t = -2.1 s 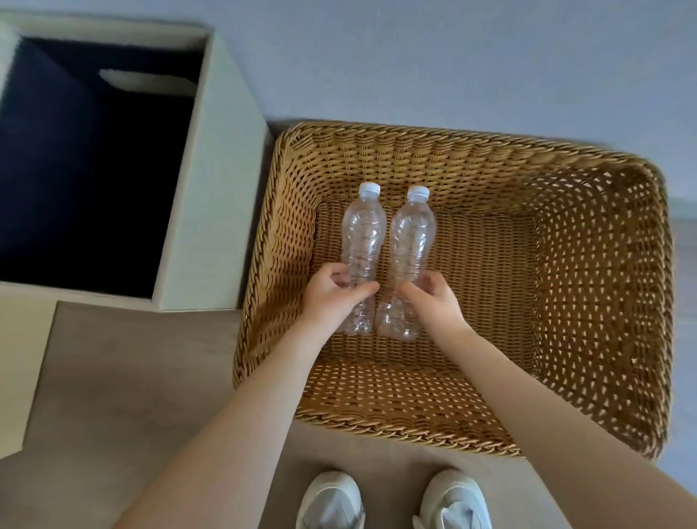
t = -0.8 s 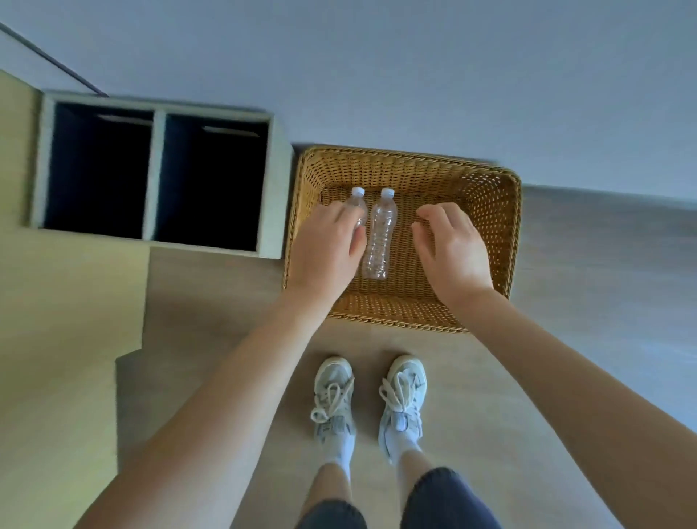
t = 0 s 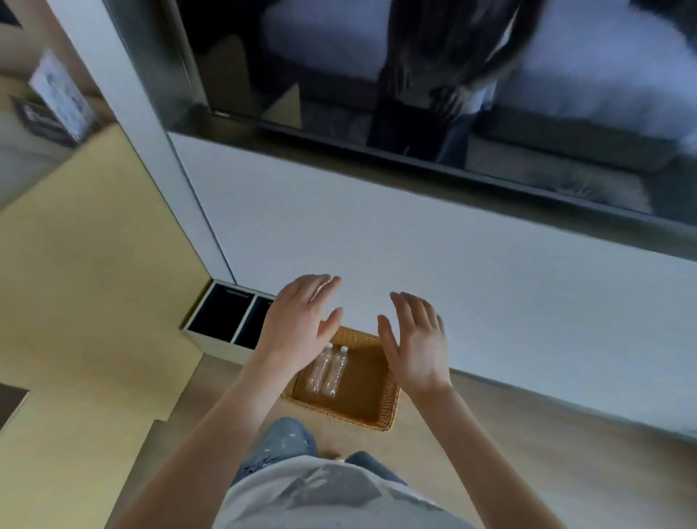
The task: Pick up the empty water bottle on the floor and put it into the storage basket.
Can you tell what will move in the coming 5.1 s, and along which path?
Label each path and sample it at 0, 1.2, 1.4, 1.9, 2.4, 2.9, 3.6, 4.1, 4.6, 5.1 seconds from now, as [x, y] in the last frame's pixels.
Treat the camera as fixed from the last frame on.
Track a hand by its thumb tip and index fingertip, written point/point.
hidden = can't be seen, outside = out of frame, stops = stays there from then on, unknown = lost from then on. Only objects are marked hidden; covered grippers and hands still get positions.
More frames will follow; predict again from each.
left hand: [338, 308]/[335, 282] outside unknown
right hand: [386, 315]/[394, 299] outside outside unknown

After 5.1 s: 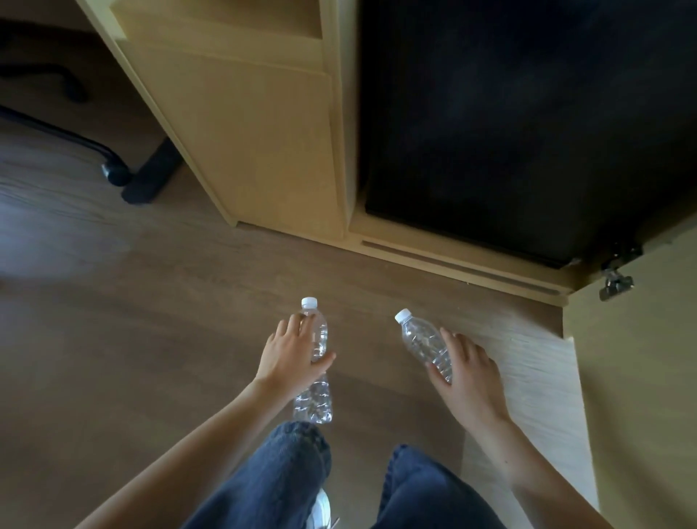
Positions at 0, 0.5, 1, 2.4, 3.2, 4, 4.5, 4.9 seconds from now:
clear plastic bottle with white cap: [314, 361] [314, 356] [297, 284] hidden hidden hidden hidden hidden
clear plastic bottle with white cap: [431, 349] [427, 351] [438, 270] hidden hidden hidden hidden hidden
left hand: [334, 351]/[315, 314] [322, 362]/[303, 354] [316, 322]/[279, 280] unknown
right hand: [430, 365]/[445, 333] [424, 378]/[446, 360] [426, 311]/[471, 279] unknown

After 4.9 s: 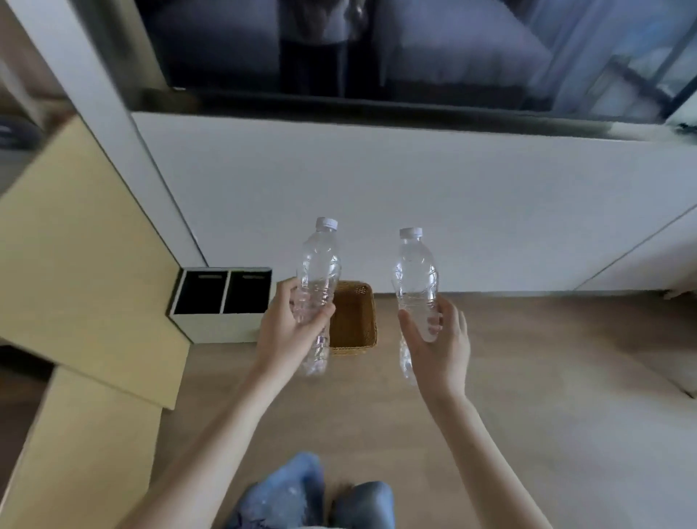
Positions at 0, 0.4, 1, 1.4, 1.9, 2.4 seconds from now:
clear plastic bottle with white cap: [317, 294] [297, 267] [318, 290] [329, 311] [332, 320] [333, 322]
clear plastic bottle with white cap: [416, 301] [365, 265] [347, 289] [353, 309] [346, 320] [346, 320]
left hand: [333, 308]/[307, 282] [310, 270]/[287, 263] [326, 293]/[313, 286] [336, 312]/[323, 309] [338, 322]/[325, 318] [339, 322]/[325, 320]
right hand: [403, 311]/[427, 300] [356, 270]/[372, 265] [342, 290]/[351, 289] [348, 310]/[356, 307] [346, 323]/[352, 319] [348, 323]/[352, 317]

